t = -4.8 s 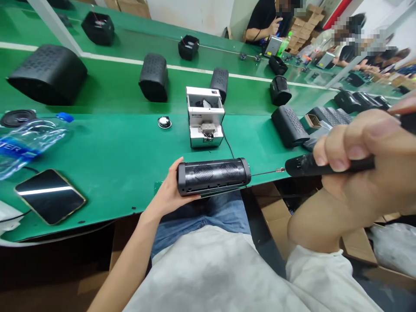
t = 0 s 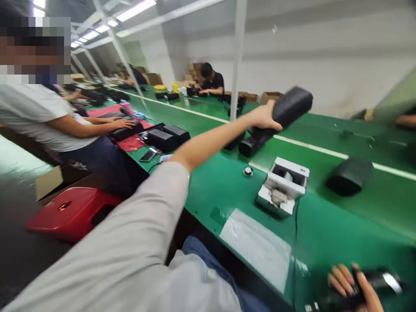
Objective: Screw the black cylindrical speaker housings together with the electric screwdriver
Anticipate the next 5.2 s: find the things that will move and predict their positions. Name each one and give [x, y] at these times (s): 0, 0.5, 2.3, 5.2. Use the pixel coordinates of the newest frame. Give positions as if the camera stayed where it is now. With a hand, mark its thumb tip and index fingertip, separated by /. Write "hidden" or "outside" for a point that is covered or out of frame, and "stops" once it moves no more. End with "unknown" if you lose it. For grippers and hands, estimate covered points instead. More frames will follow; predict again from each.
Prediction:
black electric screwdriver: [358, 293] outside outside [399, 234]
black cylindrical speaker housing: [287, 109] [266, 236] [265, 256] [269, 253]
left hand: [274, 128]/[269, 107] [245, 243]/[278, 225] [235, 258]/[247, 219] [238, 254]/[248, 210]
right hand: [352, 269]/[354, 269] [321, 276]/[330, 268] [293, 305]/[314, 275] outside

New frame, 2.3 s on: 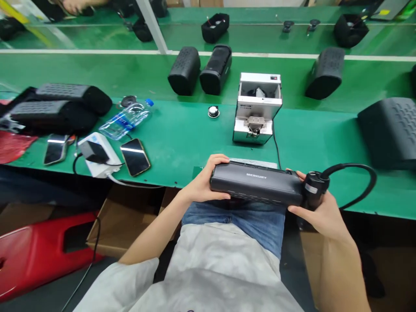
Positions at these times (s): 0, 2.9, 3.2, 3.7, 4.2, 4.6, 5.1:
black electric screwdriver: [312, 194] outside outside outside [218, 50] [213, 82] [217, 77]
black cylindrical speaker housing: [256, 183] [258, 179] [256, 178] [255, 178] [254, 177] [250, 176] [248, 177]
left hand: [231, 200]/[229, 162] [232, 194]/[226, 153] [233, 195]/[225, 151] [236, 197]/[226, 150] [236, 197]/[226, 152] [236, 197]/[230, 157] [236, 197]/[231, 158]

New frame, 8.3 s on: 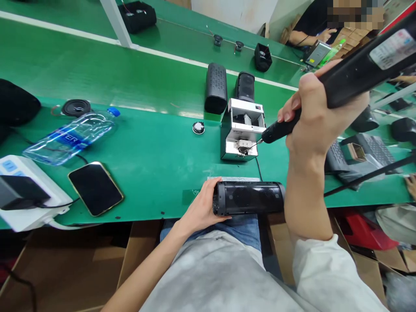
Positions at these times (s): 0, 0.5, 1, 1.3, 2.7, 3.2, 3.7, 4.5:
black electric screwdriver: [332, 89] [314, 114] [292, 145] [288, 158] [327, 118] [343, 121] [358, 124] [334, 111]

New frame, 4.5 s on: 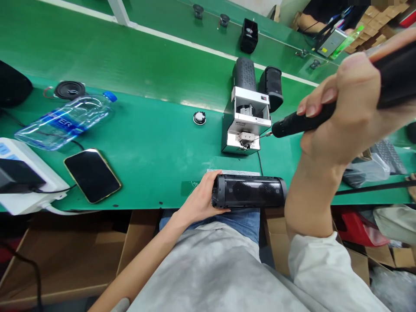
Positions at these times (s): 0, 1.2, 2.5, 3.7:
black electric screwdriver: [354, 100] [381, 158] [366, 102] outside
right hand: [353, 69]/[369, 50] [383, 137]/[398, 124] [385, 37]/[372, 59] outside

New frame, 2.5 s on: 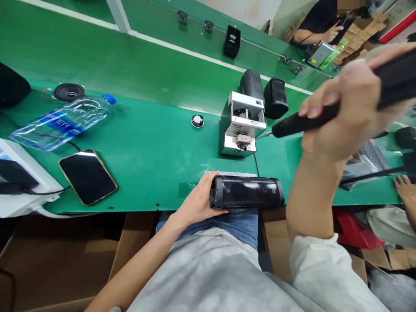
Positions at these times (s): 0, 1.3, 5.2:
black electric screwdriver: [348, 102] [405, 154] [353, 113]
right hand: [358, 46]/[352, 65] [404, 132]/[415, 125] [382, 73]/[397, 76]

